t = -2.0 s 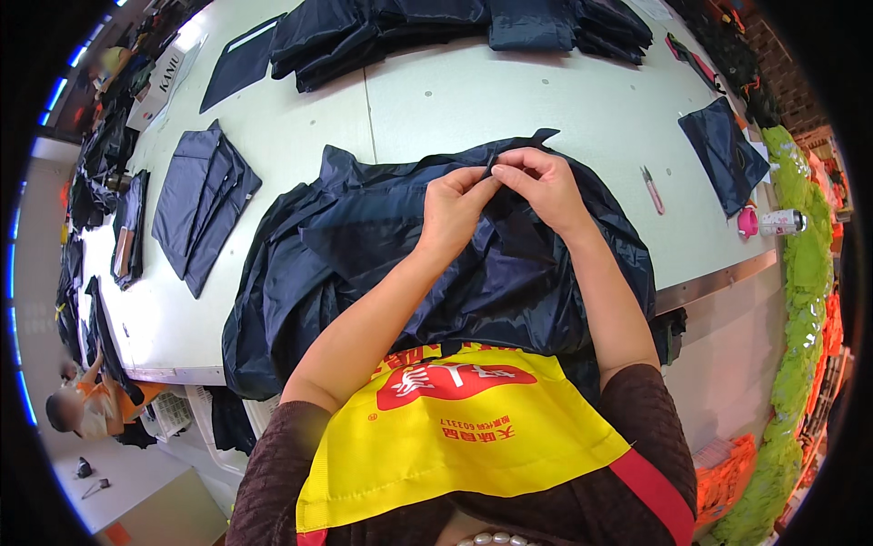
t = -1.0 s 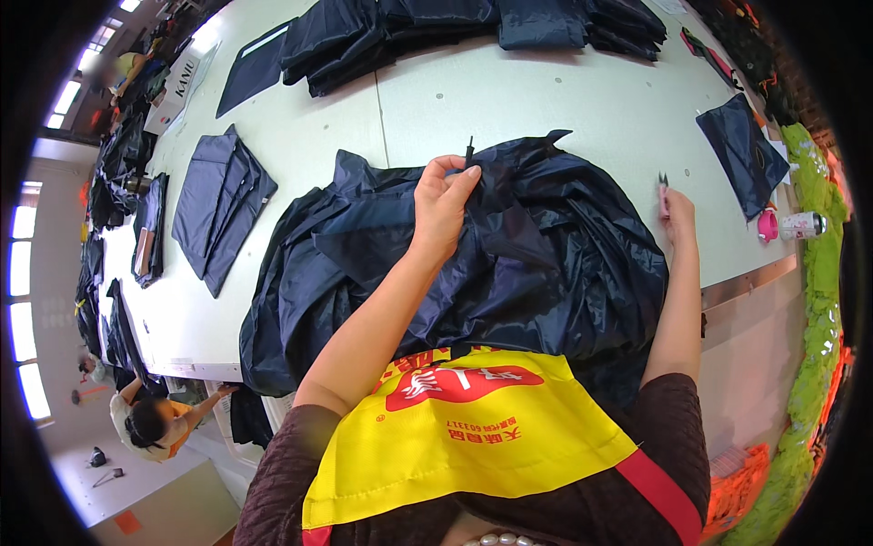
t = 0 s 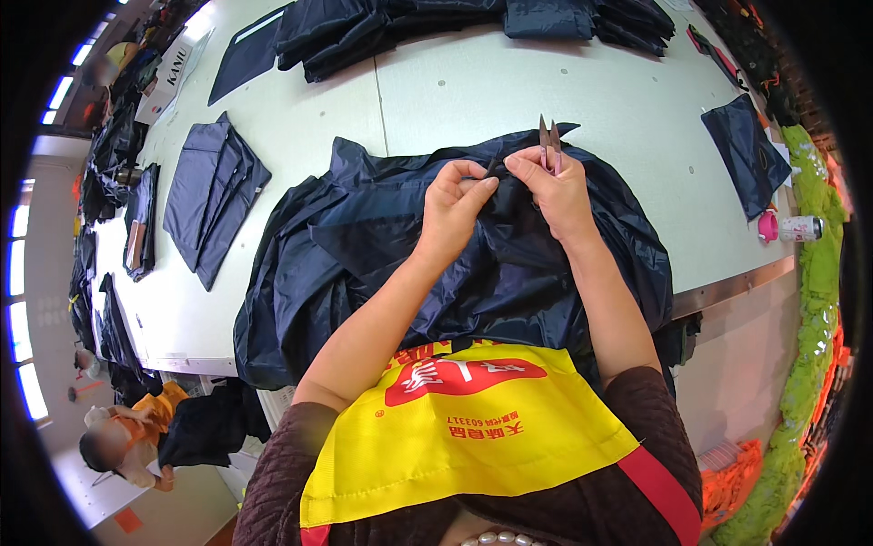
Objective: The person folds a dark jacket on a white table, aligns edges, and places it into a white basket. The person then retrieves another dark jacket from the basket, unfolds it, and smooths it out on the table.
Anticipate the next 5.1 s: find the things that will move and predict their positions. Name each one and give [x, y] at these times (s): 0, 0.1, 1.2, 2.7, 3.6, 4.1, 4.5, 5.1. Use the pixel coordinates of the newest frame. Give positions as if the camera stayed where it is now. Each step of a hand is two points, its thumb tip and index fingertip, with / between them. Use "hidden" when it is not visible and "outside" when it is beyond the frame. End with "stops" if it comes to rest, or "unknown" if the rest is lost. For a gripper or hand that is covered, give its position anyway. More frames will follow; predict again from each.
dark navy jacket: [457, 257] [456, 257] [399, 264] [387, 269] [422, 266] [418, 274] stops
pink thread snips: [550, 146] [546, 141] [610, 156] [348, 181] [654, 200] [657, 207] stops
left hand: [490, 182]/[483, 174] [489, 180]/[481, 174] [324, 216]/[326, 207] [354, 218]/[353, 199] [347, 233]/[341, 224] [388, 234]/[383, 205] [445, 259]/[444, 227] [436, 249]/[441, 236]
right hand: [511, 161]/[510, 165] [519, 153]/[519, 159] [602, 186]/[590, 179] [354, 179]/[375, 195] [649, 210]/[656, 213] [516, 247]/[507, 211] [488, 267]/[470, 233] [488, 243]/[494, 234]

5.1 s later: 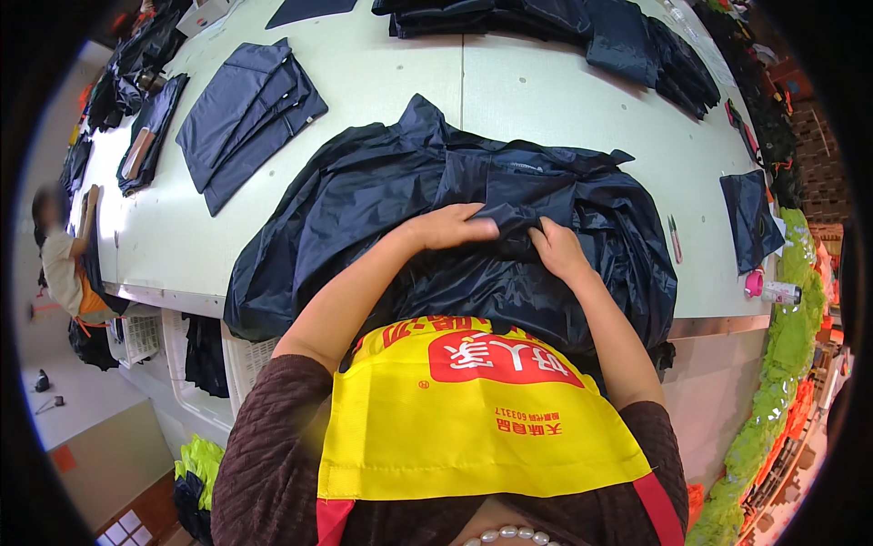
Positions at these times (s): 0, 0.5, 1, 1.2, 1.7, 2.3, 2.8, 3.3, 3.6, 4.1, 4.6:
dark navy jacket: [461, 248] [455, 242] [433, 226] [429, 231] [423, 226] [421, 218] [420, 211] [458, 224] [451, 223] [429, 214] [431, 223]
left hand: [491, 225]/[492, 215] [490, 247]/[489, 216] [494, 235]/[494, 227] [500, 247]/[502, 235] [505, 232]/[497, 219] [506, 213]/[494, 204] [504, 193]/[493, 188] [489, 191]/[499, 175] [492, 181]/[499, 166] [495, 150]/[490, 149] [455, 127]/[452, 123]
right hand: [532, 233]/[537, 227] [511, 262]/[509, 230] [523, 247]/[515, 234] [523, 242]/[518, 229] [533, 226]/[531, 218] [531, 212]/[527, 192] [529, 194]/[523, 174] [524, 159]/[520, 141] [484, 144]/[485, 138] [505, 139]/[496, 123] [491, 150]/[500, 131]

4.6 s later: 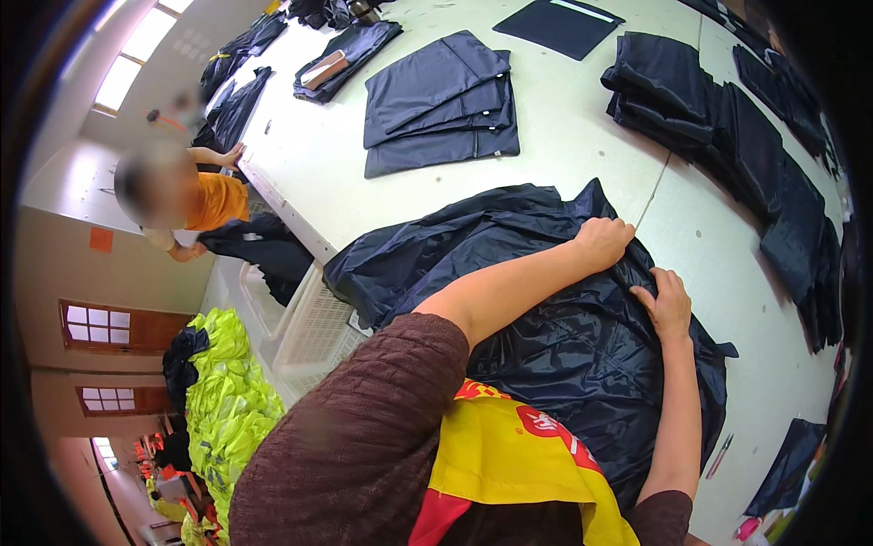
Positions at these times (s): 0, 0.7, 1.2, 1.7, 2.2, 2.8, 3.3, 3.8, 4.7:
dark navy jacket: [548, 314] [541, 315] [555, 321] [583, 335] [581, 332] [576, 333] [583, 337] [586, 336] [573, 330]
left hand: [621, 242]/[621, 238] [628, 255]/[623, 246] [629, 252]/[624, 250] [665, 307]/[674, 287] [671, 299]/[667, 291] [683, 342]/[689, 327] [686, 340]/[679, 324] [696, 338]/[699, 325] [683, 276]/[679, 279]
right hand: [637, 286]/[655, 272] [641, 262]/[652, 257] [678, 301]/[690, 307] [688, 286]/[690, 295] [707, 318]/[709, 319] [693, 330]/[694, 323] [701, 324]/[699, 323] [708, 344]/[711, 336] [717, 337]/[721, 337]

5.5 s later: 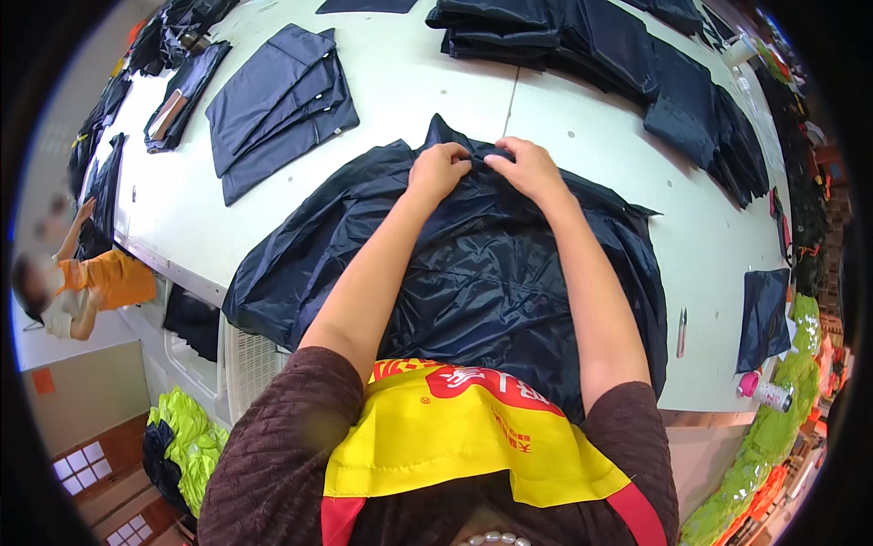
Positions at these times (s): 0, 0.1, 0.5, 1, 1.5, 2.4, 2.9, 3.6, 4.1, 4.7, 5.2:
dark navy jacket: [464, 266] [459, 264] [460, 266] [462, 262] [443, 260] [448, 267] [446, 266] [466, 275] [464, 284] [470, 295] [458, 306]
pink thread snips: [681, 333] [681, 333] [681, 333] [681, 333] [681, 333] [681, 333] [681, 333] [681, 333] [699, 314] [697, 337] [697, 337]
left hand: [468, 165]/[465, 155] [473, 167]/[471, 159] [475, 172]/[477, 165] [491, 170]/[482, 169] [509, 183]/[511, 170] [524, 182]/[521, 181] [519, 174]/[516, 171] [500, 222]/[498, 184] [483, 317]/[485, 283] [373, 274]/[356, 268] [375, 304]/[356, 279]
right hand: [490, 158]/[499, 148] [485, 164]/[491, 156] [491, 174]/[493, 167] [501, 162]/[506, 154] [514, 180]/[517, 175] [546, 183]/[546, 175] [544, 186]/[546, 169] [575, 193]/[583, 170] [695, 309]/[711, 302] [626, 336]/[639, 312] [615, 347]/[628, 323]

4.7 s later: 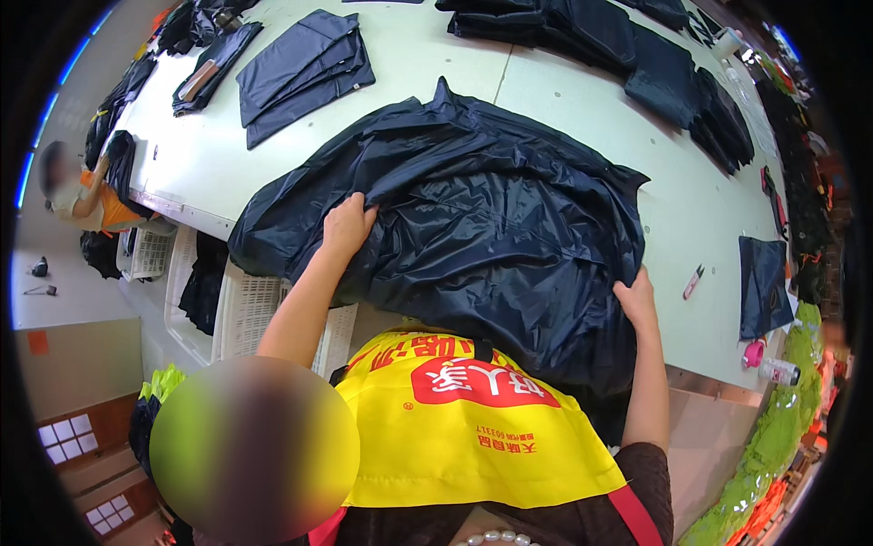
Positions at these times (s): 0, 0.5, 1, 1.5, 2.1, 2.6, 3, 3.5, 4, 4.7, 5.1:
dark navy jacket: [464, 229] [451, 239] [456, 228] [464, 232] [461, 233] [461, 235] [457, 234] [454, 233] [454, 230] [478, 287] [486, 163]
pink thread snips: [693, 283] [693, 283] [691, 284] [696, 256] [507, 155] [502, 138] [469, 124] [461, 140] [653, 246] hidden hidden
left hand: [375, 208]/[359, 204] [373, 231]/[358, 208] [493, 154]/[473, 154] [469, 150]/[467, 156] [461, 137]/[461, 141] [444, 136]/[443, 139] [443, 135]/[443, 139] [416, 119]/[416, 121] [233, 265]/[209, 261] [306, 297]/[306, 282] [237, 24]/[234, 13]
right hand: [620, 281]/[631, 260] [609, 291]/[621, 271] [693, 283]/[704, 300] [694, 255]/[689, 252] [510, 170]/[518, 169] [501, 151]/[511, 154] [471, 141]/[485, 143] [466, 152]/[479, 148] [632, 254]/[649, 263] [649, 365]/[673, 316] unknown

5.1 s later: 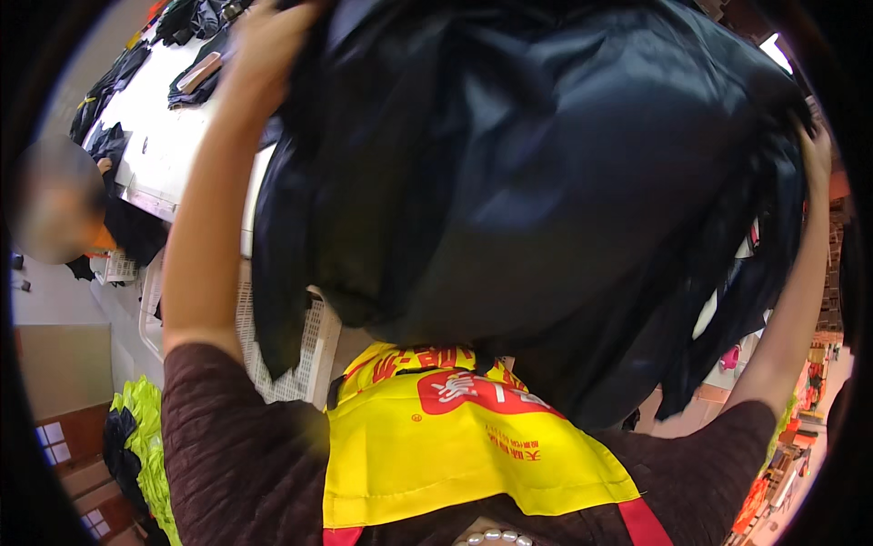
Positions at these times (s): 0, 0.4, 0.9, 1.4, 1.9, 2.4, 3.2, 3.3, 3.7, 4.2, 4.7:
dark navy jacket: [525, 191] [517, 197] [476, 200] [473, 198] [478, 189] [470, 197] stops
pink thread snips: hidden hidden hidden [460, 208] [479, 201] [511, 226] [528, 232] [524, 234] [494, 251] [489, 251] [513, 207]
left hand: [310, 9]/outside [363, 189]/[359, 156] [369, 244]/[374, 218] [368, 214]/[380, 208] [432, 241]/[443, 233] [437, 238]/[446, 244] [444, 247]/[457, 250] [445, 246]/[457, 249] [446, 242]/[460, 249] [454, 269]/[465, 255] [452, 270]/[462, 253]
right hand: [802, 137]/[804, 140] [558, 249]/[558, 246] [527, 250]/[530, 244] [449, 219]/[453, 228] [464, 214]/[460, 225] [475, 245]/[476, 225] [511, 254]/[501, 243] [511, 253]/[511, 237] [494, 265]/[503, 246] [488, 264]/[498, 245] [498, 228]/[501, 222]

